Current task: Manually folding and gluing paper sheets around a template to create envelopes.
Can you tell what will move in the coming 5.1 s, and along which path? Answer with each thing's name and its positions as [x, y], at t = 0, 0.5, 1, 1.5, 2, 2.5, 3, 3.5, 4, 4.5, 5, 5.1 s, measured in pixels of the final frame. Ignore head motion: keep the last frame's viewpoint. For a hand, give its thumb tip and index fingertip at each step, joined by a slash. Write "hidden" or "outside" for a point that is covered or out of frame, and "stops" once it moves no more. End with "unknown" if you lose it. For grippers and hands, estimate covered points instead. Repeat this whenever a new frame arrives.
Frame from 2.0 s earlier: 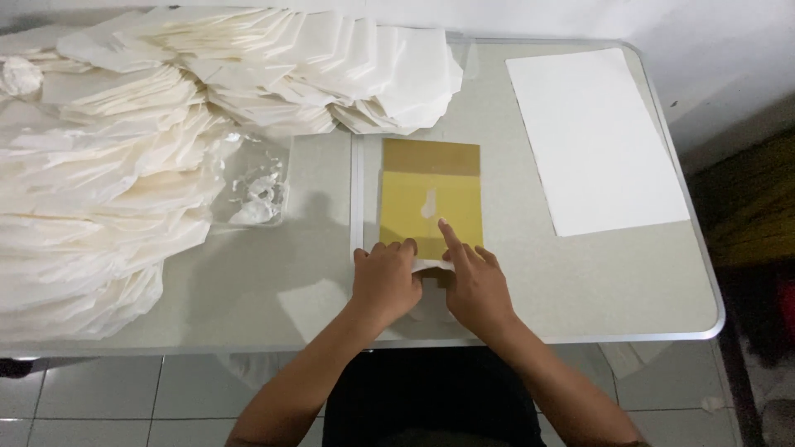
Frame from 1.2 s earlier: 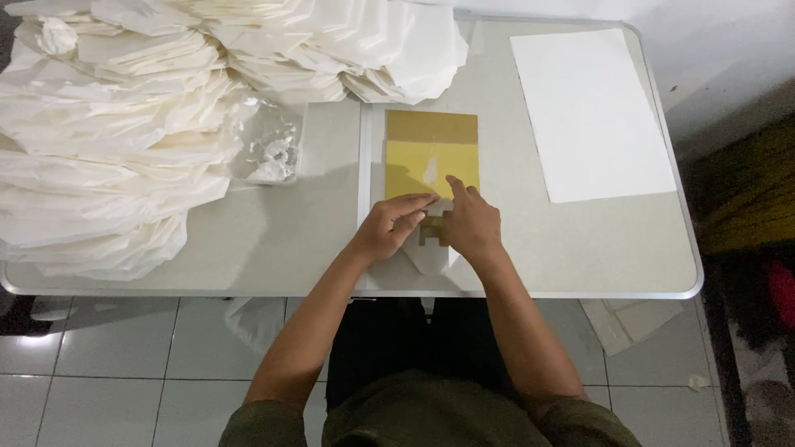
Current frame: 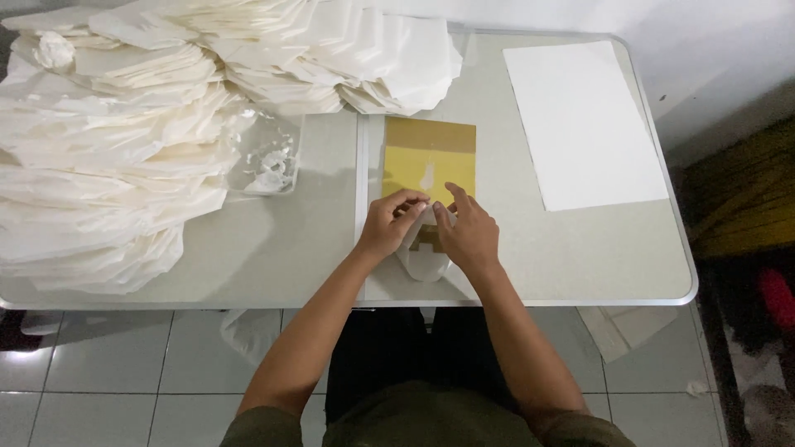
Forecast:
left hand: [425, 203]/[431, 196] [425, 189]/[429, 199] [423, 191]/[432, 198] [433, 183]/[434, 197] [431, 180]/[430, 194] [432, 177]/[428, 192] [425, 177]/[427, 190] [431, 180]/[431, 188] [433, 181]/[427, 189] [432, 181]/[427, 189] [427, 180]/[430, 189] [425, 181]/[429, 190]
right hand: [436, 202]/[447, 186] [430, 216]/[450, 187] [418, 263]/[430, 225] [422, 251]/[418, 216] [425, 258]/[413, 223] [413, 244]/[432, 202] [430, 217]/[446, 173] [436, 220]/[455, 177] [431, 232]/[445, 189] [430, 233]/[444, 191] [439, 229]/[450, 189] [438, 230]/[444, 189]

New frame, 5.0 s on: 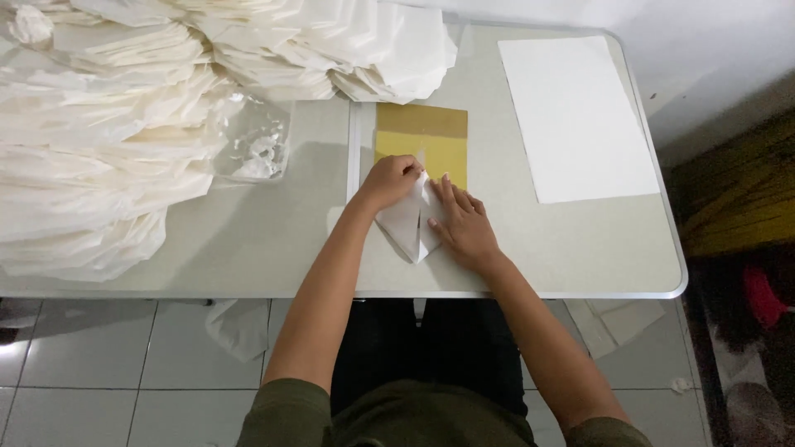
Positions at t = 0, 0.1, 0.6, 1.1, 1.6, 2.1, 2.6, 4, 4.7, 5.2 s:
left hand: [418, 168]/[421, 178] [416, 169]/[420, 179] [422, 171]/[422, 177] [424, 171]/[420, 180] [424, 173]/[419, 180] [421, 172]/[418, 180] [421, 170]/[416, 175] [419, 164]/[416, 138] stops
right hand: [430, 218]/[441, 177] [429, 219]/[435, 178] [433, 211]/[434, 172] [437, 204]/[444, 161] [430, 214]/[433, 175] [427, 210]/[432, 172] [428, 207]/[437, 166] [433, 211]/[435, 174] [448, 245]/[453, 208] [444, 250]/[455, 212]

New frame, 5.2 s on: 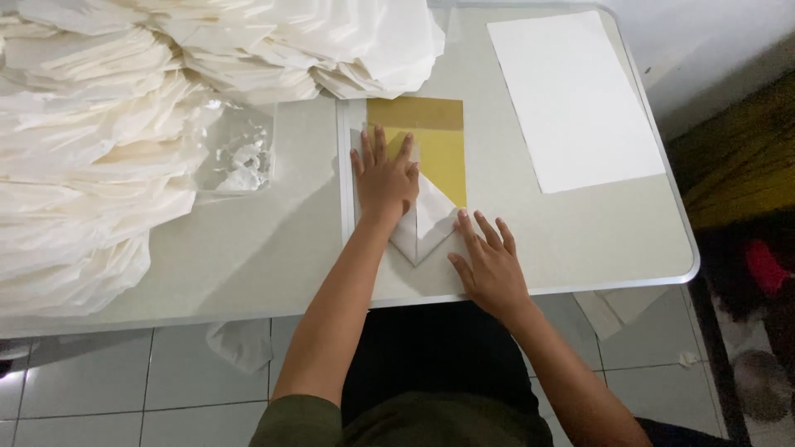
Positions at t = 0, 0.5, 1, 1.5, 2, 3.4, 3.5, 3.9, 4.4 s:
right hand: [448, 254]/[457, 213] [432, 261]/[454, 210] [421, 293]/[426, 243] [424, 302]/[408, 265] [428, 278]/[417, 237] [415, 288]/[413, 239] [412, 295]/[412, 245] [409, 276]/[397, 229] [421, 287]/[404, 244]

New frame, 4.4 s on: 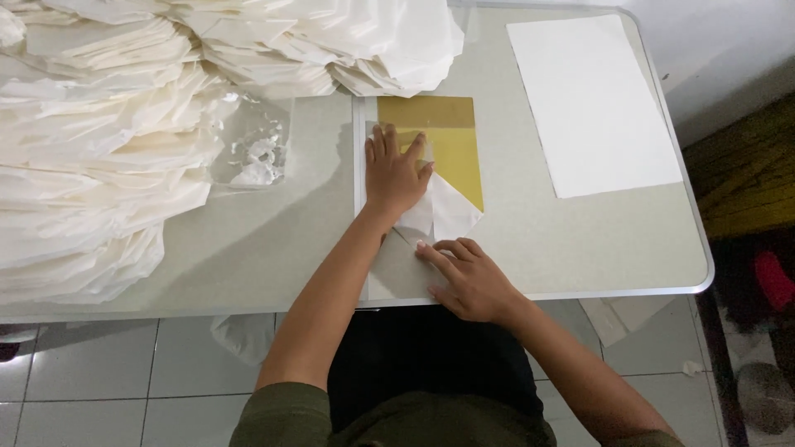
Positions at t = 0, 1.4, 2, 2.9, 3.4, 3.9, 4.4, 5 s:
left hand: [430, 163]/[421, 137] [421, 171]/[415, 171] [421, 179]/[418, 182] [432, 170]/[425, 171] [429, 174]/[424, 175] [427, 178]/[415, 160] [429, 177]/[417, 155] [429, 177]/[416, 169]
right hand: [433, 288]/[419, 245] [437, 179]/[441, 132] [442, 165]/[451, 114] [442, 169]/[458, 115] [440, 168]/[450, 121] [436, 167]/[431, 133] [449, 177]/[443, 145] [447, 175]/[447, 147]

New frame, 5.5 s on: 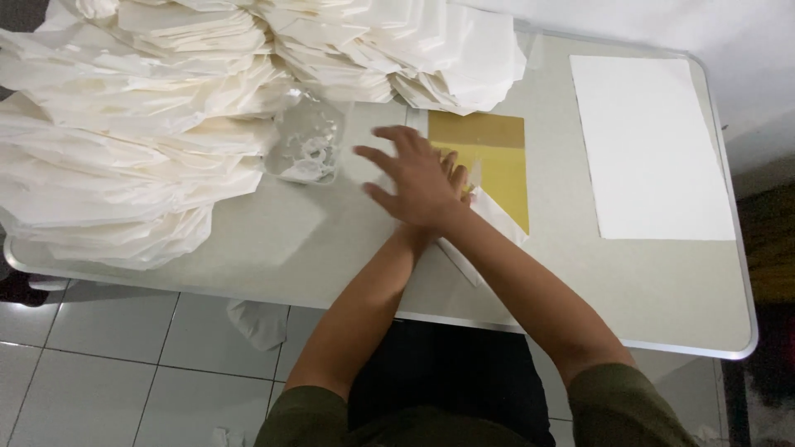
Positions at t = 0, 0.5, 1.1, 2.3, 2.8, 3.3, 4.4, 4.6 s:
left hand: [472, 197]/[460, 181] [471, 194]/[462, 173] [471, 193]/[460, 179] [469, 186]/[463, 182] [470, 186]/[464, 187] [468, 194]/[460, 196] [458, 198]/[454, 198] [454, 202]/[457, 200]
right hand: [367, 186]/[355, 151] [297, 200]/[300, 157] [355, 178]/[355, 132] [485, 202]/[480, 191] [490, 203]/[483, 187] [495, 210]/[498, 169] [500, 209]/[504, 167] [503, 210]/[504, 168]

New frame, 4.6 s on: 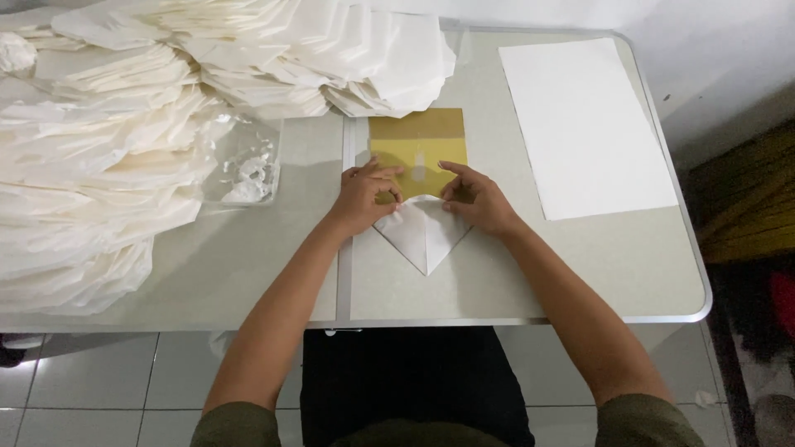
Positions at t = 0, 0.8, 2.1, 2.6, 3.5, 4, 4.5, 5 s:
left hand: [396, 207]/[399, 205] [400, 212]/[404, 211] [419, 223]/[411, 205] [417, 222]/[411, 210] [415, 221]/[409, 214] [410, 206]/[406, 208] stops
right hand: [445, 208]/[439, 167] [446, 215]/[428, 186] [425, 228]/[427, 174] [427, 225]/[424, 175] [428, 226]/[425, 171] [432, 233]/[422, 218] [427, 239]/[420, 225] [425, 241]/[414, 225]

